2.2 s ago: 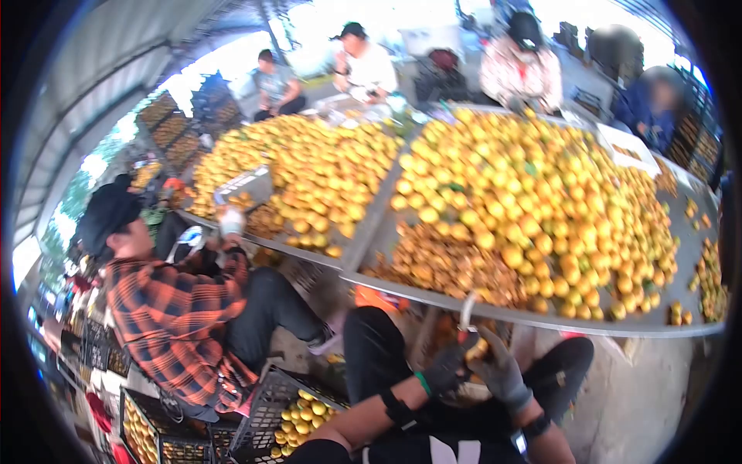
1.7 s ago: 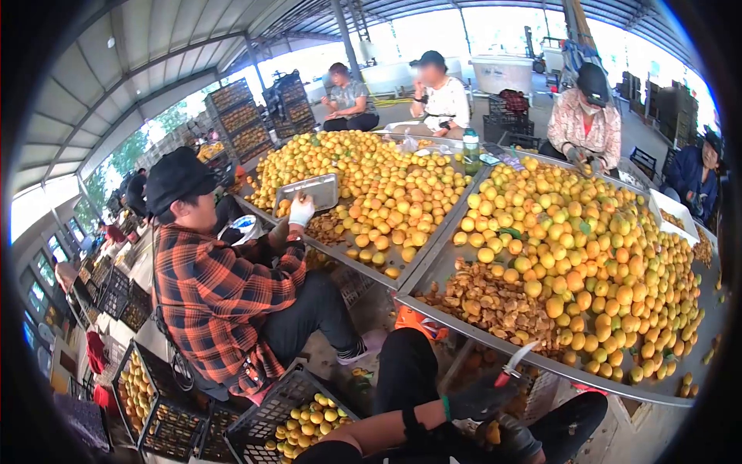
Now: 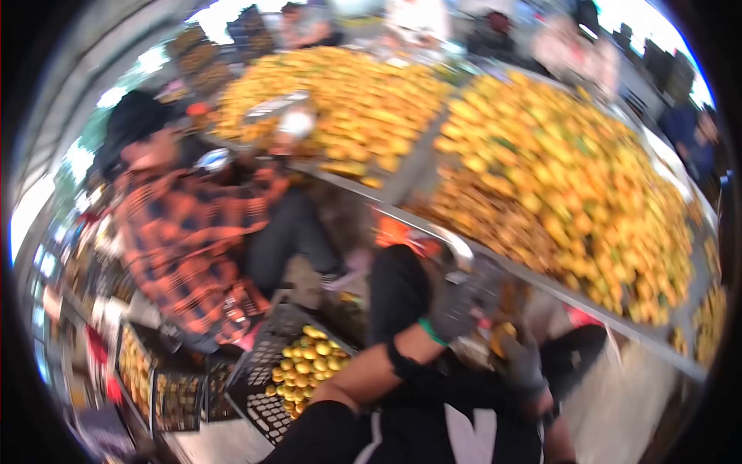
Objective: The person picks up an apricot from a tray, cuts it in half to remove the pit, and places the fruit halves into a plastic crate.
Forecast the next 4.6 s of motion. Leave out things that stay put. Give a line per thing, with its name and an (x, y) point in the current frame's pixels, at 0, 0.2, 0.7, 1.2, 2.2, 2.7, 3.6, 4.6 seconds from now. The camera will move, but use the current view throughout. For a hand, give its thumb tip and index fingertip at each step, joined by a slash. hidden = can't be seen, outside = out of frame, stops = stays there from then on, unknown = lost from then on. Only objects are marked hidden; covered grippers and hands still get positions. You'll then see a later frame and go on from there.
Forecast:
curved knife with red handle: (466, 269) (471, 280) (479, 291) (485, 298) (490, 292) (493, 285) (451, 292) (432, 309)
apricot half: (502, 340) (508, 341) (504, 352) (505, 355) (504, 353) (510, 359) (536, 306) hidden
left hand: (494, 294)/(495, 271) (488, 273)/(499, 280) (492, 285)/(500, 288) (504, 305)/(505, 303) (511, 287)/(511, 296) (512, 277)/(516, 292) (455, 267)/(464, 281) (438, 282)/(441, 294)
right hand: (491, 346)/(495, 329) (497, 348)/(501, 326) (485, 361)/(494, 338) (492, 362)/(496, 338) (493, 361)/(497, 342) (491, 372)/(502, 355) (556, 286)/(532, 286) (554, 255)/(552, 243)

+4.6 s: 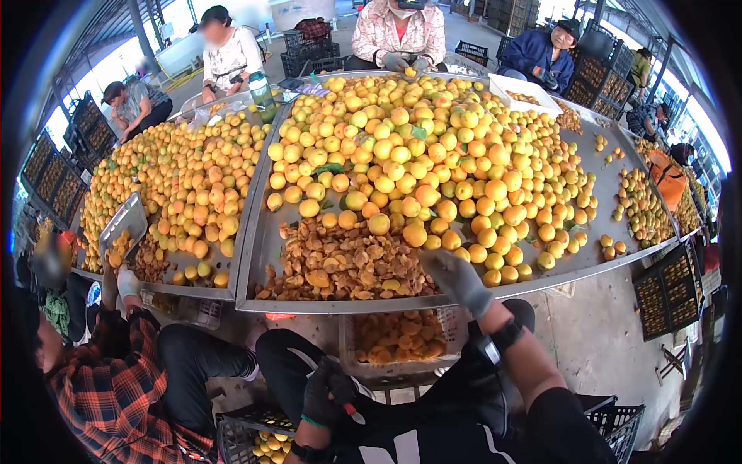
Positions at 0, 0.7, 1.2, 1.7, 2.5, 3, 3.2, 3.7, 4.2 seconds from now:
curved knife with red handle: (330, 389) (376, 368) (389, 366) (411, 383) (417, 385) (426, 392) (427, 394) (427, 397) (425, 400)
yellow apricot: (415, 235) (412, 364) (428, 367) (442, 382) (446, 392) stops
left hand: (321, 361)/(329, 373) (381, 371)/(372, 369) (395, 384)/(395, 371) (396, 397)/(396, 383) (426, 403)/(414, 387) (412, 401)/(415, 387) (417, 407)/(415, 389) (438, 418)/(430, 395) (425, 414)/(424, 391)
right hand: (426, 275)/(418, 263) (411, 358)/(396, 347) (445, 351)/(418, 350) (430, 396)/(424, 370) (445, 400)/(431, 385) (436, 403)/(431, 384) (438, 401)/(432, 388) (437, 404)/(435, 395) (436, 416)/(440, 384)

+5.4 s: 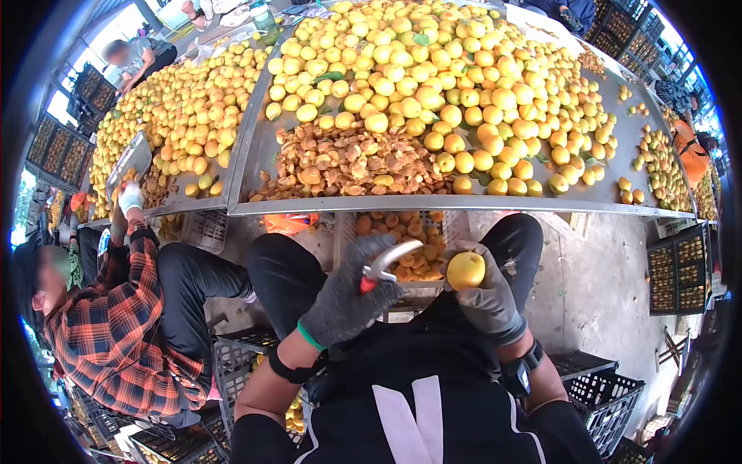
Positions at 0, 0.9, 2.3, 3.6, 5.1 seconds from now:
curved knife with red handle: (376, 270) (406, 313) (420, 273) (396, 271) (399, 273)
yellow apricot: (465, 270) (450, 295) (442, 256) (416, 260) (420, 281)
left hand: (398, 289)/(389, 248) (397, 314)/(403, 290) (433, 289)/(415, 258) (396, 277)/(393, 255) (428, 302)/(405, 258)
right hand: (458, 292)/(463, 253) (427, 322)/(447, 279) (444, 267)/(434, 233) (417, 269)/(409, 248) (427, 266)/(419, 258)

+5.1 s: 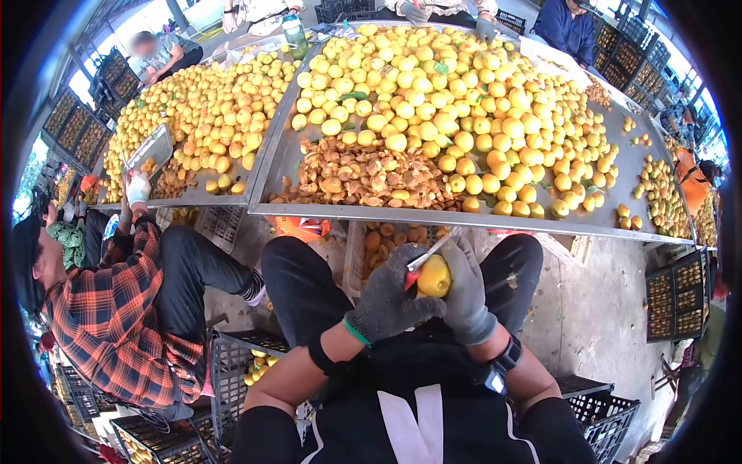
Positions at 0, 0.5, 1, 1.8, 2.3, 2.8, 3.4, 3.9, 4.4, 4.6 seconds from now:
curved knife with red handle: (415, 269) (409, 279) (367, 232) (380, 239) (372, 242) (370, 252) (365, 254) (370, 266) (394, 287) (385, 252)
yellow apricot: (434, 277) (436, 293) (453, 262) (419, 306) (412, 313) (415, 321) (424, 297) (423, 312) (430, 330) (430, 312)
left hand: (441, 295)/(421, 256) (446, 300)/(432, 265) (366, 230)/(401, 245) (398, 245)/(410, 240) (374, 233)/(387, 220) (379, 231)/(384, 229) (376, 233)/(373, 230) (376, 245)/(381, 243) (391, 263)/(411, 256) (384, 234)/(394, 233)
right hand: (441, 263)/(434, 257) (462, 273)/(451, 271) (466, 238)/(442, 245) (416, 287)/(398, 288) (399, 300)/(395, 303) (408, 300)/(393, 311) (409, 299)/(415, 290) (413, 321)/(413, 305) (424, 319)/(409, 320) (415, 320)/(413, 311)

